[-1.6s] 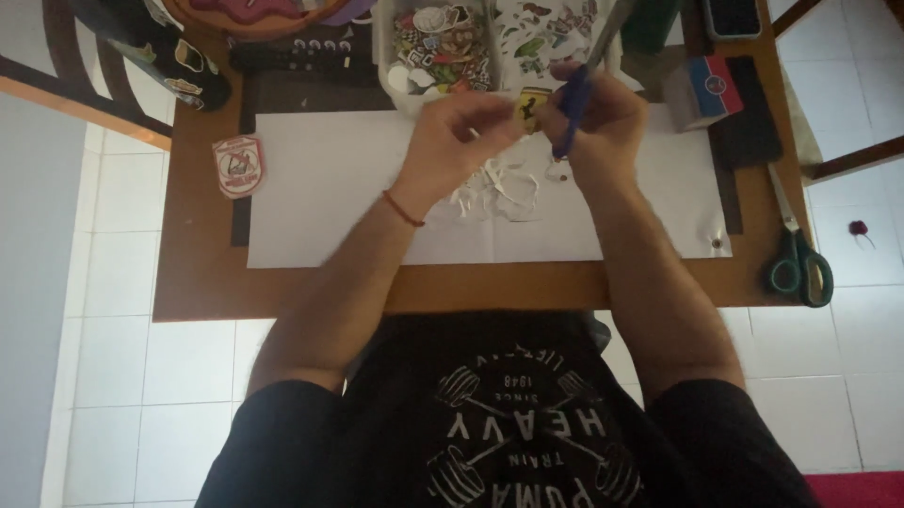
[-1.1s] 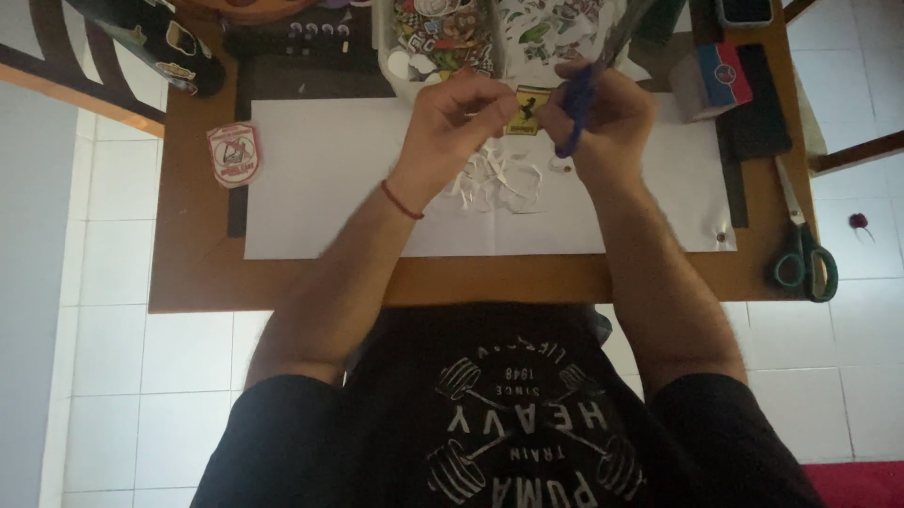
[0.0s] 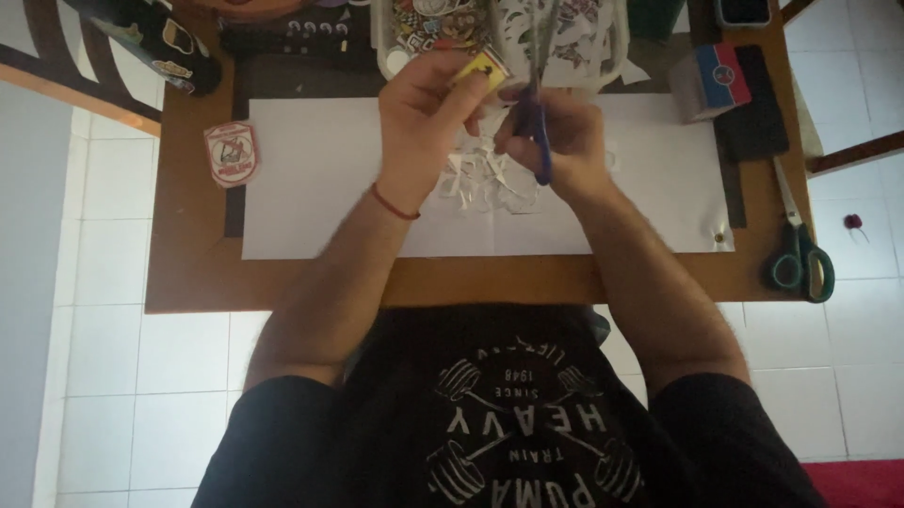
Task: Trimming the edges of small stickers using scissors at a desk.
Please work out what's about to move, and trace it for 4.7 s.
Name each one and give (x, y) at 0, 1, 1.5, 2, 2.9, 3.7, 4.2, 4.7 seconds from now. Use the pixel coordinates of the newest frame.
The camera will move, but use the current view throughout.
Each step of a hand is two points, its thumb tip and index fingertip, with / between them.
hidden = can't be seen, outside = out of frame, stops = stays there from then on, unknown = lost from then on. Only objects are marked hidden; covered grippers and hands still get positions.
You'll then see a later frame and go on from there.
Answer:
blue-handled scissors: (535, 87) (513, 80) (497, 122) stops
yellow Ferrari sticker: (483, 73) (439, 55) (446, 71) (445, 72) (443, 72) (443, 74) (444, 75) (457, 80)
left hand: (481, 80)/(480, 66) (449, 57)/(453, 47) (460, 73)/(462, 55) (465, 74)/(452, 46) (460, 74)/(453, 48) (460, 79)/(453, 51) (461, 78)/(452, 49) (477, 84)/(468, 56)
right hand: (506, 146)/(504, 105) (500, 139)/(488, 114) (489, 176)/(487, 169) (486, 178)/(476, 124) (486, 178)/(477, 128) (484, 177)/(476, 133) stops

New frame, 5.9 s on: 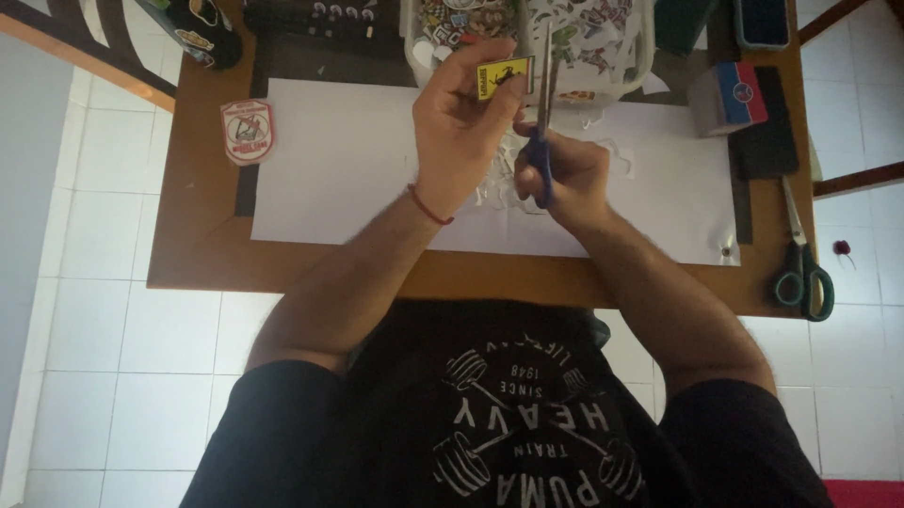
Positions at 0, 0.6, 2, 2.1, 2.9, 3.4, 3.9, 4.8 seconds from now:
blue-handled scissors: (542, 124) (550, 123) (540, 127) (539, 127) (521, 130) stops
yellow Ferrari sticker: (503, 78) (511, 76) (511, 68) (511, 68) (495, 60) (489, 55) stops
left hand: (520, 86)/(513, 51) (521, 91)/(526, 85) (525, 88)/(517, 109) (524, 89)/(524, 95) (505, 79)/(498, 109) (501, 74)/(496, 101) (501, 75)/(495, 97) (498, 76)/(491, 95)
right hand: (524, 178)/(512, 137) (530, 172)/(515, 139) (525, 177)/(510, 138) (524, 177)/(512, 134) (516, 182)/(500, 139) (513, 177)/(494, 147) (512, 174)/(493, 149) (505, 172)/(493, 140)

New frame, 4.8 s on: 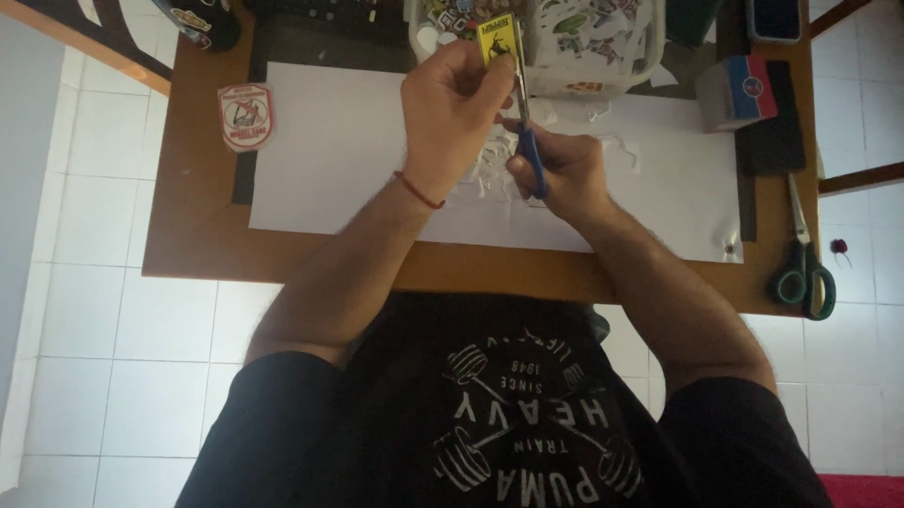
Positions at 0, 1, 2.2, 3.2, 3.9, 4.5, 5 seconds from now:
blue-handled scissors: (524, 117) (530, 114) (533, 116) (554, 126) (598, 93) stops
yellow Ferrari sticker: (497, 41) (511, 53) (507, 48) (512, 46) (546, 110) (554, 111) (555, 109)
left hand: (509, 64)/(500, 84) (520, 72)/(514, 97) (515, 66)/(512, 76) (515, 68)/(514, 78) (547, 106)/(542, 97) (547, 104)/(547, 92) (551, 105)/(550, 87)
right hand: (511, 163)/(500, 130) (516, 160)/(504, 128) (510, 156)/(512, 123) (515, 168)/(519, 131) (539, 126)/(564, 90) (535, 130)/(558, 91) (540, 130)/(559, 95)

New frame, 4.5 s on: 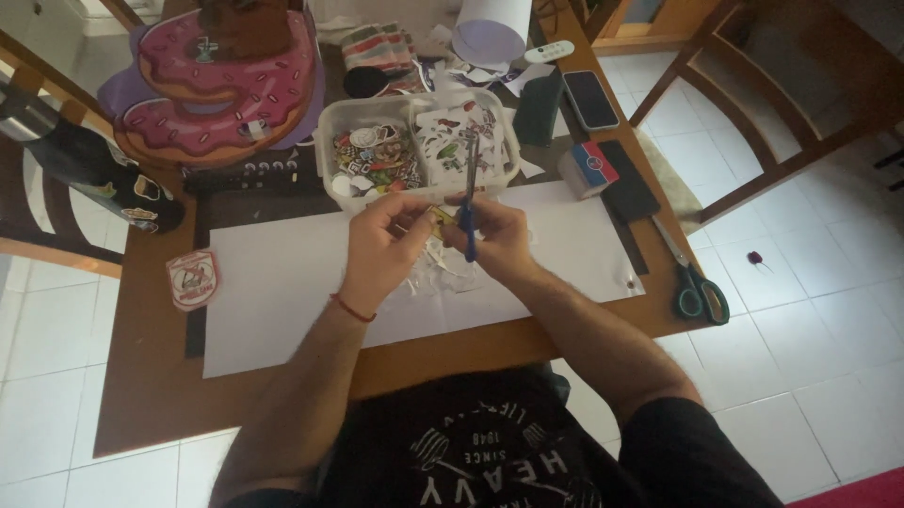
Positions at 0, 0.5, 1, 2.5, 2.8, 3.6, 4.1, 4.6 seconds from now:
blue-handled scissors: (469, 202) (468, 201) (469, 202) (486, 183) stops
left hand: (434, 214)/(432, 205) (437, 214)/(433, 202) (438, 212)/(430, 201) (449, 221)/(430, 188) stops
right hand: (433, 233)/(442, 202) (437, 233)/(444, 205) (436, 234)/(443, 207) (449, 217)/(457, 189) stops

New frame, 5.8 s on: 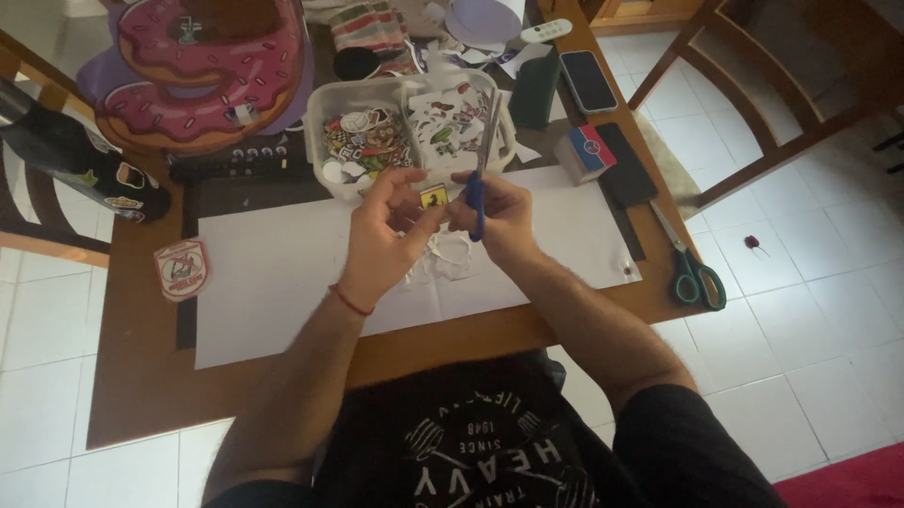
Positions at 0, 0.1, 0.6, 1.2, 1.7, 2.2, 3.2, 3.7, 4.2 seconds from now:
blue-handled scissors: (479, 172) (479, 172) (487, 167) (443, 210) (440, 215) (435, 216) stops
yellow Ferrari sticker: (434, 199) (434, 199) (432, 192) (395, 179) (399, 179) (392, 178) (389, 175) (382, 174) (377, 171)
left hand: (445, 211)/(425, 177) (442, 210)/(424, 177) (435, 201)/(432, 203) (397, 186)/(396, 182) (400, 189)/(396, 178) (394, 185)/(389, 178) (391, 185)/(388, 179) (382, 182)/(381, 177) (376, 180)/(375, 177)
right hand: (444, 207)/(450, 177) (443, 207)/(449, 177) (454, 203)/(459, 174) (433, 255)/(419, 217) (429, 256)/(417, 221) stops

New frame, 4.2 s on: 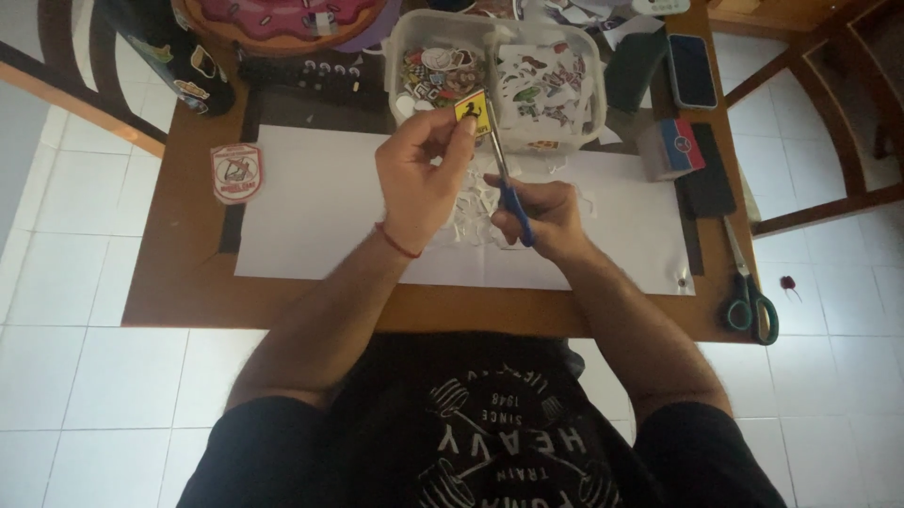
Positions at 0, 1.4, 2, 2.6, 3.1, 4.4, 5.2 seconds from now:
blue-handled scissors: (504, 176) (507, 175) (507, 175) (509, 175) (512, 175) (535, 194) (528, 214)
yellow Ferrari sticker: (473, 114) (478, 118) (483, 121) (483, 122) (490, 132) hidden hidden
left hand: (470, 124)/(468, 121) (479, 130)/(477, 123) (483, 132)/(482, 129) (484, 133)/(483, 127) (494, 143)/(493, 138) (465, 70)/(463, 56) (498, 109)/(496, 99)
right hand: (489, 220)/(486, 182) (488, 218)/(490, 182) (487, 214)/(489, 184) (486, 217)/(489, 180) (487, 213)/(490, 180) (523, 248)/(506, 208) (543, 268)/(505, 238)

